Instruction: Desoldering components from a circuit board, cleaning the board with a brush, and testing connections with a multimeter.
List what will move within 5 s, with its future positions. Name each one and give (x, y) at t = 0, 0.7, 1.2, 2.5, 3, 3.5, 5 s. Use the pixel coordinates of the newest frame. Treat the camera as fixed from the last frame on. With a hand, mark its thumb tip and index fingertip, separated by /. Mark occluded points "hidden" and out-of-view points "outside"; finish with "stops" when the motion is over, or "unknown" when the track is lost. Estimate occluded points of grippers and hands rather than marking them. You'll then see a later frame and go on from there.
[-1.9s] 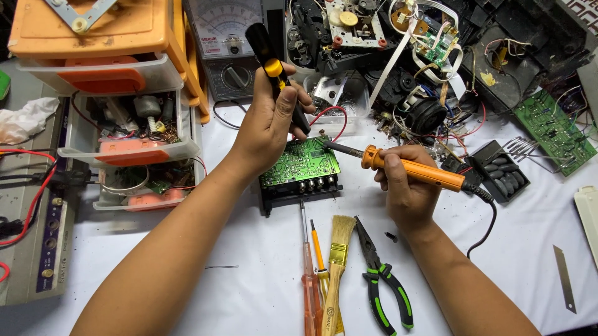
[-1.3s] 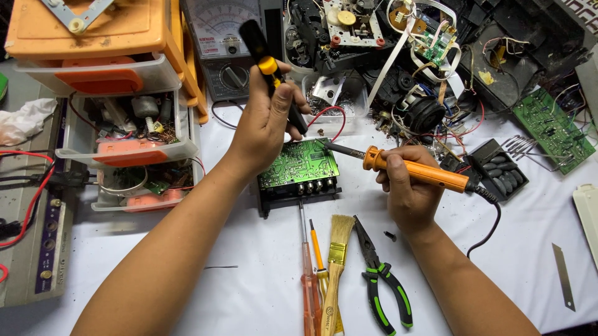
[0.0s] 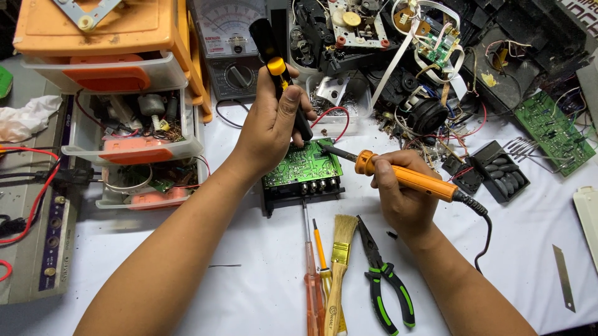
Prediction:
orange soldering iron: (394, 172) (397, 170) (399, 168) (424, 168) (419, 170) (414, 169) (398, 169)
black and yellow desoldering pump: (282, 81) (277, 79) (281, 81) (260, 82) (257, 78) (255, 71) (282, 80)
left hand: (294, 88)/(297, 78) (289, 85)/(293, 75) (292, 89)/(296, 77) (185, 74)/(271, 81) (238, 66)/(260, 68) (274, 72)/(267, 59) (298, 87)/(298, 75)
right hand: (384, 161)/(379, 164) (389, 160)/(382, 162) (391, 156)/(384, 161) (418, 155)/(407, 158) (414, 157)/(403, 160) (407, 157)/(399, 161) (391, 157)/(383, 162)

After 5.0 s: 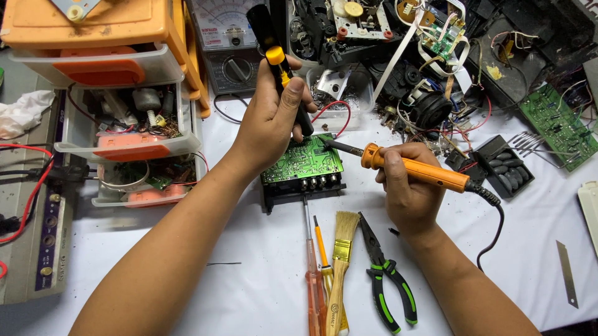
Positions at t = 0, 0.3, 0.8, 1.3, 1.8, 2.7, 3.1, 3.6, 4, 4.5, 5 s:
orange soldering iron: (402, 165) (400, 169) (400, 168) (399, 170) (400, 168) (406, 164) (418, 162) (427, 163) (430, 167) stops
black and yellow desoldering pump: (282, 73) (281, 72) (281, 72) (279, 72) (279, 73) (282, 76) (273, 73) (255, 71) (261, 71) (241, 63) (248, 68)
left hand: (298, 80)/(299, 68) (297, 80)/(298, 69) (297, 79)/(296, 68) (295, 80)/(294, 70) (296, 81)/(295, 70) (293, 81)/(302, 73) (274, 71)/(291, 72) (175, 59)/(253, 69) (239, 58)/(262, 60) (249, 59)/(241, 46) (262, 72)/(262, 54)
right hand: (394, 152)/(386, 158) (392, 157)/(385, 161) (391, 157)/(384, 160) (391, 159)/(384, 162) (390, 158)/(385, 160) (398, 150)/(385, 152) (412, 148)/(397, 151) (421, 150)/(410, 154) (422, 154)/(412, 158) (426, 154)/(411, 153) (430, 155)/(414, 154)

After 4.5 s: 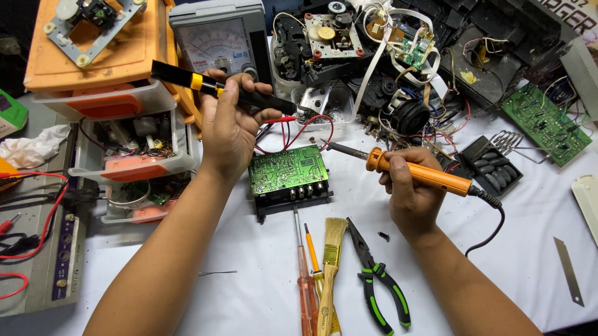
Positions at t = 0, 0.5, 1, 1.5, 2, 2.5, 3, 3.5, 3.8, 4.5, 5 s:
orange soldering iron: (406, 168) (408, 169) (405, 166) (389, 165) (377, 164) (409, 143) (390, 100) (372, 149) stops
black and yellow desoldering pump: (224, 89) (226, 93) (233, 88) (229, 88) (241, 91) (223, 87) (212, 86) (231, 92) (235, 91) (229, 90) (227, 90)
left hand: (231, 85)/(224, 74) (237, 95)/(238, 80) (252, 97)/(225, 48) (242, 94)/(240, 71) (251, 96)/(255, 78) (233, 91)/(236, 77) (221, 92)/(229, 83) (242, 97)/(246, 89) (246, 96)/(249, 89) (241, 93)/(243, 88) (238, 92)/(241, 88)
right hand: (399, 157)/(388, 158) (403, 158)/(391, 158) (398, 154)/(388, 159) (380, 155)/(370, 156) (369, 153)/(360, 157) (404, 128)/(395, 136) (380, 84)/(376, 97) (363, 138)/(354, 147) stops

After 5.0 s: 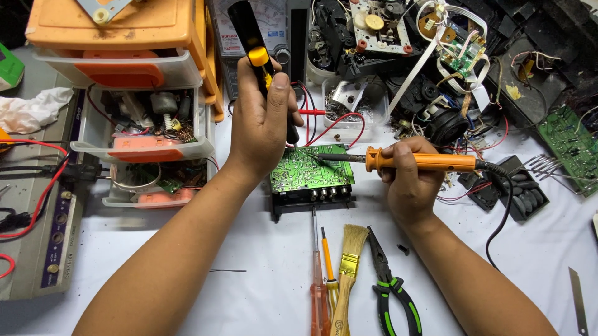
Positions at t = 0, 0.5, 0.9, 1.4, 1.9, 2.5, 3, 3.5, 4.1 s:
orange soldering iron: (407, 161) (410, 161) (410, 163) (408, 166) (407, 166) (408, 166) (407, 165) (420, 162) (492, 213)
black and yellow desoldering pump: (266, 75) (268, 75) (268, 75) (270, 75) (272, 76) (279, 79) (283, 80) (260, 76) (269, 77)
left hand: (280, 78)/(281, 73) (281, 79)/(284, 74) (281, 79)/(284, 75) (283, 80)/(288, 75) (284, 80)/(289, 77) (291, 84)/(297, 80) (298, 87)/(300, 82) (209, 72)/(274, 73) (234, 63)/(271, 70)
right hand: (402, 145)/(389, 157) (406, 143)/(390, 157) (406, 148)/(389, 162) (404, 150)/(389, 163) (404, 150)/(388, 163) (403, 151)/(387, 164) (402, 150)/(388, 164) (419, 148)/(401, 158) (493, 198)/(473, 204)

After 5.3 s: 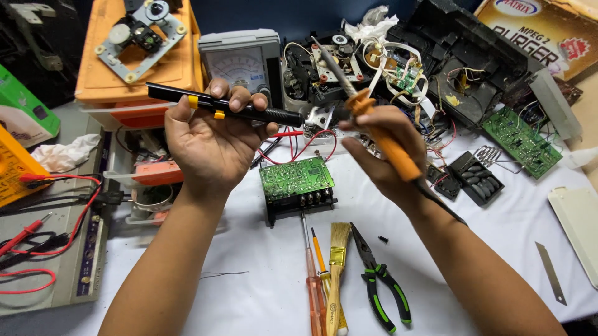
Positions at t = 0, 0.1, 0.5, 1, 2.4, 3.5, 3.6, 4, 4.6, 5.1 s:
orange soldering iron: (376, 131) (360, 122) (337, 116) (338, 114) (419, 128) (381, 170) (379, 169) (371, 171) stops
black and yellow desoldering pump: (224, 106) (218, 105) (215, 106) (215, 106) (254, 109) (245, 105) (247, 105) (254, 107) stops
left hand: (189, 101)/(217, 99) (184, 100)/(210, 98) (182, 102)/(206, 100) (182, 104)/(208, 102) (269, 117)/(270, 105) (254, 108)/(257, 101) (259, 109)/(260, 102) (265, 111)/(265, 105) stops
right hand: (344, 143)/(362, 123) (327, 137)/(343, 115) (308, 125)/(317, 108) (317, 118)/(324, 104) (416, 120)/(405, 117) (372, 163)/(368, 164) (370, 162)/(365, 164) (363, 163)/(358, 166) stops

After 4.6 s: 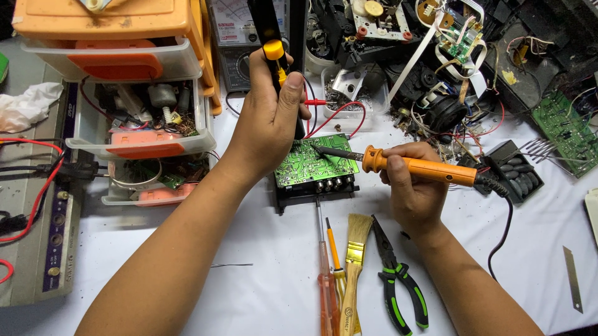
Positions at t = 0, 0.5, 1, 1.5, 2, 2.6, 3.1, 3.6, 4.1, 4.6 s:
orange soldering iron: (406, 165) (406, 165) (408, 165) (408, 164) (408, 164) (445, 166) (481, 171) (477, 174) (448, 168) (428, 169)
black and yellow desoldering pump: (279, 68) (279, 68) (277, 68) (282, 70) (284, 70) (269, 65) (283, 67) (292, 65) (271, 44) (301, 38)
left hand: (295, 76)/(292, 66) (295, 76)/(292, 66) (293, 76)/(294, 68) (298, 76)/(298, 68) (300, 76)/(301, 69) (242, 56)/(284, 64) (225, 46)/(281, 60) (273, 50)/(295, 53) (287, 46)/(281, 33) (307, 40)/(312, 20)
right hand: (395, 157)/(390, 156) (397, 156)/(389, 156) (398, 155)/(391, 156) (398, 154)/(392, 155) (398, 155)/(392, 156) (435, 154)/(425, 157) (475, 159)/(460, 159) (473, 163)/(458, 160) (438, 158)/(428, 157) (419, 160)/(410, 160)

